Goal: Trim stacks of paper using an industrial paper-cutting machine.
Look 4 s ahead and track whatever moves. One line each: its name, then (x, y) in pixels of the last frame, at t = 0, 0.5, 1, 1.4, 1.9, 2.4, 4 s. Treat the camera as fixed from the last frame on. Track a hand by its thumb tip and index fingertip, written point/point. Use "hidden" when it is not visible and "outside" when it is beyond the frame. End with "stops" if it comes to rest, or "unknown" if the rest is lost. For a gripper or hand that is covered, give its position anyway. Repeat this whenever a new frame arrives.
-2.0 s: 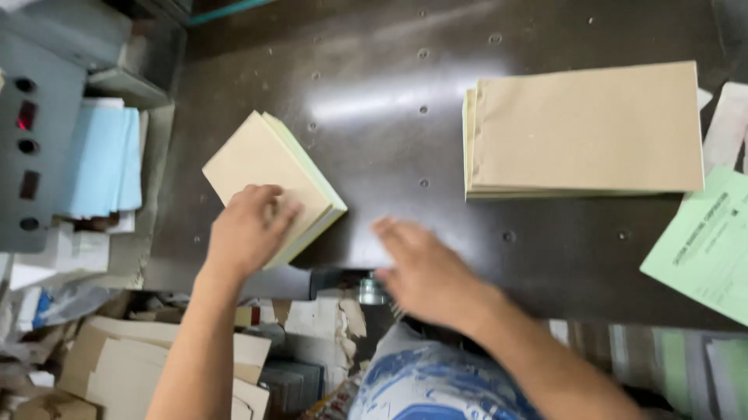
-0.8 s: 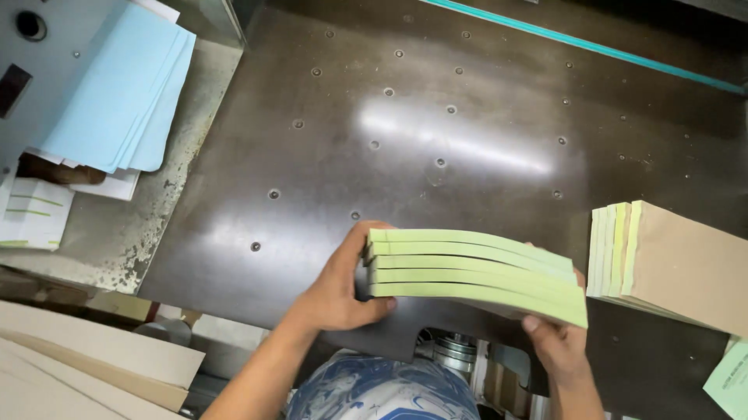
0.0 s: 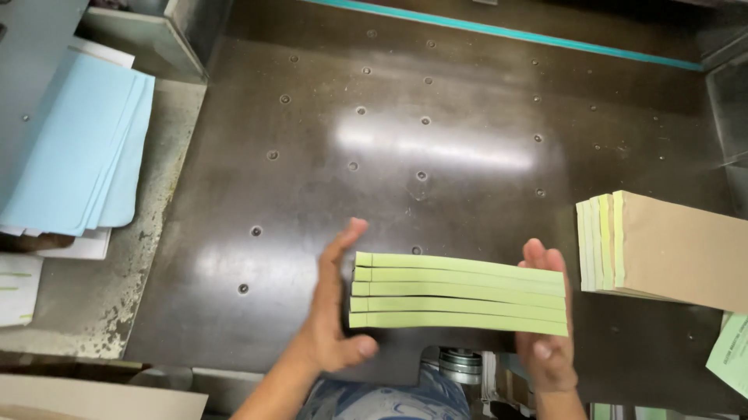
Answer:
stack of brown-covered paper pads: (458, 295) (469, 288) (512, 266) (461, 274) (482, 277) (458, 279) outside
left hand: (385, 332)/(363, 240) (480, 364)/(478, 241) (457, 319)/(416, 234) (421, 292)/(384, 242) (419, 308)/(411, 239) (397, 307)/(408, 236) (370, 69)/(363, 68)
right hand: (523, 331)/(538, 253) (531, 324)/(533, 265) (530, 325)/(571, 230) (491, 328)/(490, 238) (518, 318)/(523, 254) (491, 312)/(498, 270) outside

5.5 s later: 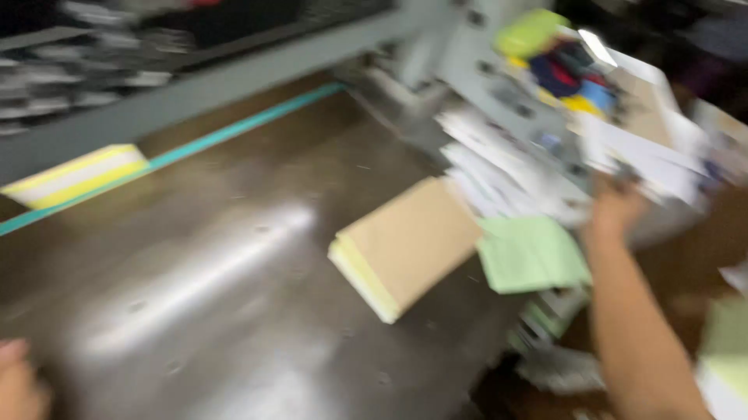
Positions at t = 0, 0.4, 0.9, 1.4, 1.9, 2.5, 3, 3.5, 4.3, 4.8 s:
stack of brown-covered paper pads: (407, 245) (407, 245) (407, 245) (407, 245) (407, 245) (418, 243) (327, 329) (352, 342) (355, 351) (358, 369)
right hand: (593, 162)/(601, 165) (454, 299)/(449, 285) (165, 212)/(172, 210) (100, 168)/(101, 168) (119, 177)/(123, 174) (435, 216)/(434, 216) (351, 287)/(345, 268) (407, 325)/(380, 294) (403, 345)/(375, 294) (417, 410)/(343, 371)

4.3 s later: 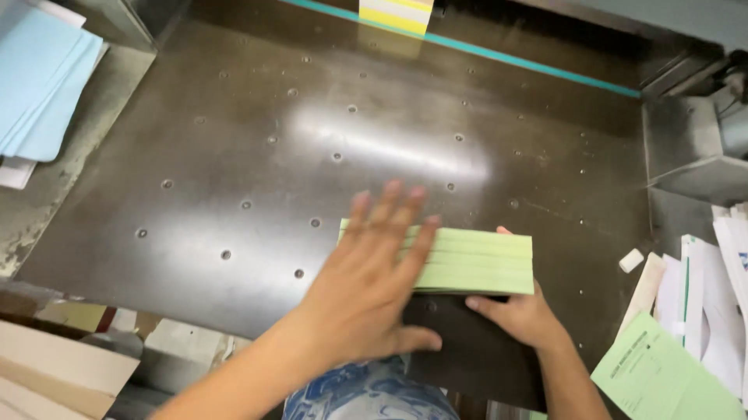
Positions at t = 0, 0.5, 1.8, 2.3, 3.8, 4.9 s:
stack of brown-covered paper pads: (438, 259) (441, 254) (408, 259) (416, 259) (451, 59) hidden
left hand: (423, 333)/(416, 211) (404, 298)/(362, 230) (334, 283)/(343, 214) (324, 270)/(332, 210) (364, 4)/(363, 6) (382, 6)/outside
right hand: (470, 300)/(491, 247) (471, 295)/(466, 199) (446, 295)/(458, 252) (469, 301)/(478, 256) (465, 19)/(455, 34) (488, 54)/(493, 47)

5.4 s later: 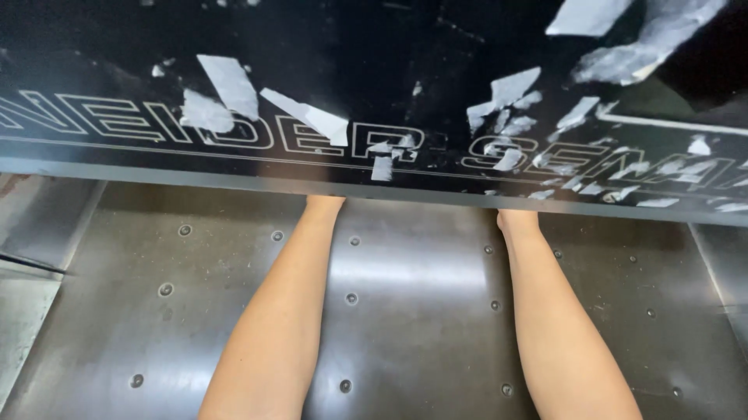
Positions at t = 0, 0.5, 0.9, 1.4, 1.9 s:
left hand: (348, 136)/(337, 120) (351, 151)/(338, 133) (389, 146)/(380, 126) (398, 152)/(390, 142) (401, 155)/(398, 147)
right hand: (509, 153)/(512, 148) (496, 168)/(500, 158) (452, 155)/(481, 121) (447, 156)/(449, 146) (443, 160)/(438, 157)

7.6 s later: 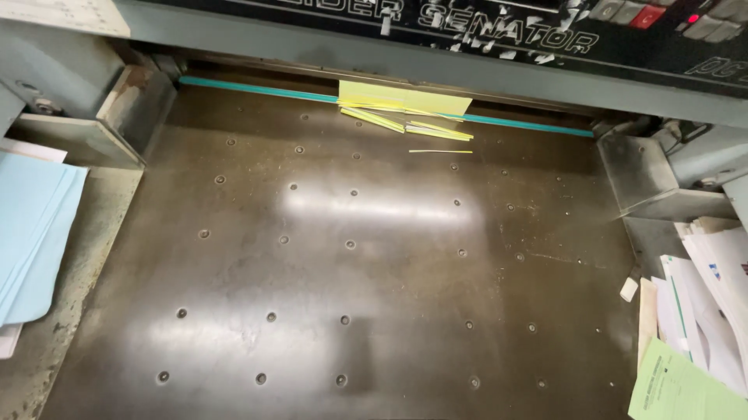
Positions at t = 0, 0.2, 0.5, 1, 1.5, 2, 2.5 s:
thin yellow and white paper offcuts: (406, 125) (406, 125) (406, 125) (411, 128) (395, 164) (391, 177) (391, 177)

